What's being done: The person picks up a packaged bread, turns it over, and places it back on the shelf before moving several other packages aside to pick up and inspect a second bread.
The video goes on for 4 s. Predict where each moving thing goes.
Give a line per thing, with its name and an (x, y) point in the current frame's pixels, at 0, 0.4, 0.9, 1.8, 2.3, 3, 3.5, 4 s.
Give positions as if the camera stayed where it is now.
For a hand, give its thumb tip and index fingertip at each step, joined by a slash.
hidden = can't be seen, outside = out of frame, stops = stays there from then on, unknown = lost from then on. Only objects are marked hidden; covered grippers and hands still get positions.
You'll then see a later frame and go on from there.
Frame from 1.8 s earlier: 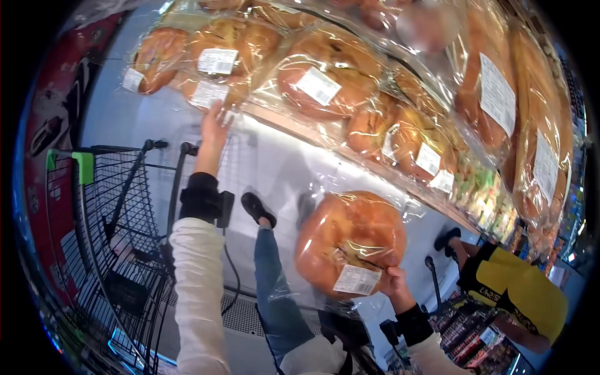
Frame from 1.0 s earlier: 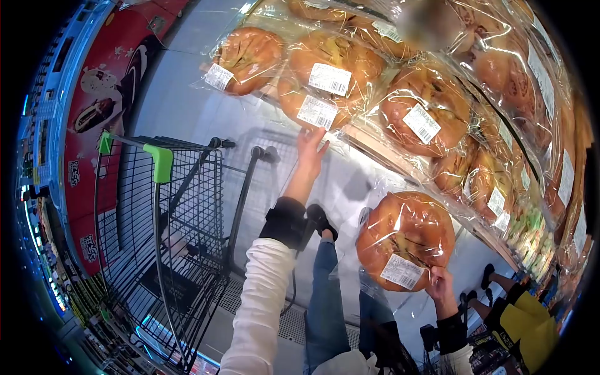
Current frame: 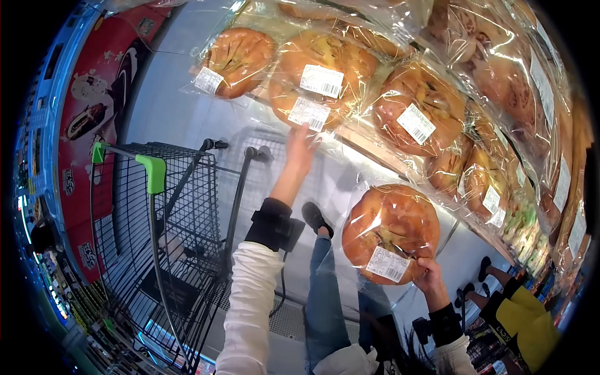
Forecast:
round bread in clear bag: (391, 233) (408, 239) (411, 240) (355, 193) (346, 198) (380, 225) (416, 259) (429, 279)
round bread in clear bag: (305, 102) (302, 102) (298, 103) (298, 103) (298, 103) (288, 92) (293, 99) (293, 99)
round bread in clear bag: (238, 62) (238, 62) (238, 62) (227, 53) (252, 52) stops
left hand: (305, 125)/(306, 123) (299, 125)/(298, 125) (265, 148)/(264, 149) (228, 77)/(213, 83) (222, 94)/(207, 98) (287, 108)/(275, 102) (310, 161)/(292, 152) (383, 196)/(368, 184)
right hand: (422, 260)/(409, 243) (438, 265)/(426, 249) (443, 262)/(428, 248) (392, 222)/(383, 204) (379, 229)/(373, 209) (408, 259)/(405, 239) (436, 287)/(433, 270) (437, 307)/(433, 292)

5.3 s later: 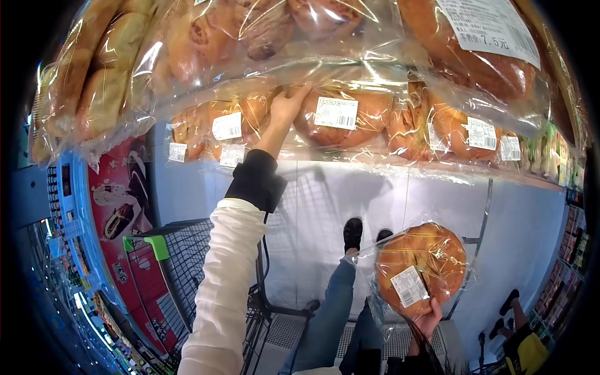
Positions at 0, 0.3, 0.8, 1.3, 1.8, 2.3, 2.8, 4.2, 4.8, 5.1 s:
round bread in clear bag: (421, 268) (417, 264) (417, 263) (415, 262) (416, 261) (426, 265) (452, 271) (470, 268) (482, 268) (501, 229)
round bread in clear bag: (342, 114) (328, 108) (335, 108) (327, 111) (328, 112) (331, 102) stops
round bread in clear bag: (466, 128) (466, 128) (466, 128) (466, 128) (466, 128) (466, 128) (474, 123) (466, 123) (484, 126) (499, 112)
left hand: (307, 89)/(291, 96) (284, 84)/(266, 90) (288, 86)/(276, 87) (383, 155)/(379, 126) (388, 158)/(384, 133) (408, 170)/(411, 181) (469, 149)/(469, 153) (428, 146)/(429, 144) (485, 146)/(485, 144) (494, 128)/(494, 123)
right hand: (434, 300)/(428, 286) (431, 298)/(425, 285) (434, 296)/(427, 283) (434, 294)/(427, 281) (432, 293)/(425, 280) (437, 299)/(433, 283) (464, 302)/(458, 291) (479, 298)/(473, 284) (491, 298)/(486, 284) (521, 258)/(512, 242)

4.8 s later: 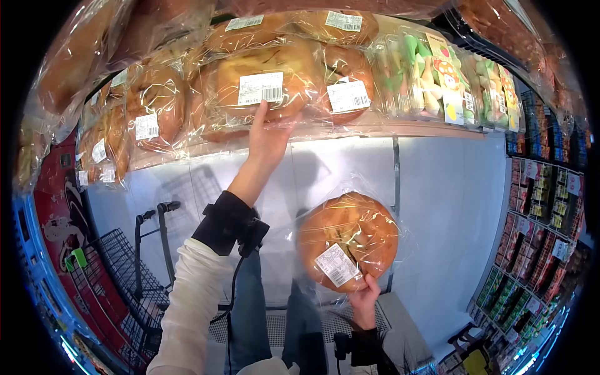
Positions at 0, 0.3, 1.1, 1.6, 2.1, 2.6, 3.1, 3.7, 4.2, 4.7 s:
round bread in clear bag: (348, 241) (345, 192) (334, 89) (337, 91) (336, 90) (348, 81) (342, 78) (340, 79) (349, 68) (342, 70)
round bread in clear bag: (263, 82) (256, 62) (243, 85) (238, 94) (232, 97) (241, 92) stops
left hand: (268, 103)/(277, 100) (257, 80)/(263, 74) (254, 120)/(257, 109) (207, 123)/(223, 118) (210, 123)/(225, 112) (249, 162)/(248, 156) (321, 25)/(315, 23) (315, 15)/(313, 16) (304, 17)/(301, 17) (267, 42)/(270, 11)
right hand: (370, 275)/(362, 259) (389, 224)/(375, 205) (388, 67)/(362, 59) (348, 115)/(346, 104) (364, 118)/(352, 103) (357, 121)/(349, 114) (355, 122)/(341, 119) (356, 124)/(342, 118) (376, 111)/(363, 99) (366, 111)/(351, 108)

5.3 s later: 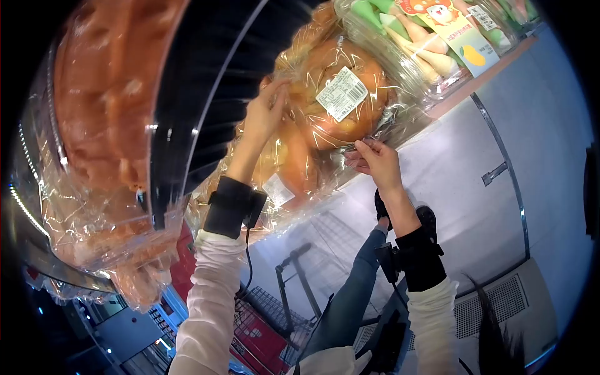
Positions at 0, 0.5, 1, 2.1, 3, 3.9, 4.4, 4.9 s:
left hand: (286, 94)/(287, 81) (260, 214)/(247, 202) (253, 216)/(258, 212) (261, 307)/(256, 301) outside (175, 348)/(172, 344) (158, 324)/(157, 320) (146, 309)/(147, 301)
right hand: (358, 142)/(352, 145) (356, 179)/(351, 192) (301, 175)/(312, 151) (359, 288)/(354, 275) (243, 357)/(246, 352) (164, 336)/(167, 333) (124, 291)/(127, 286) (118, 278)/(124, 269)

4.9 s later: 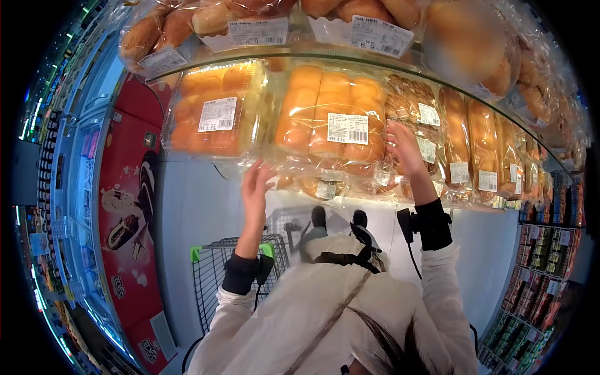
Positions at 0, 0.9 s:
right hand: (393, 124)/(387, 124) (371, 117)/(370, 109)

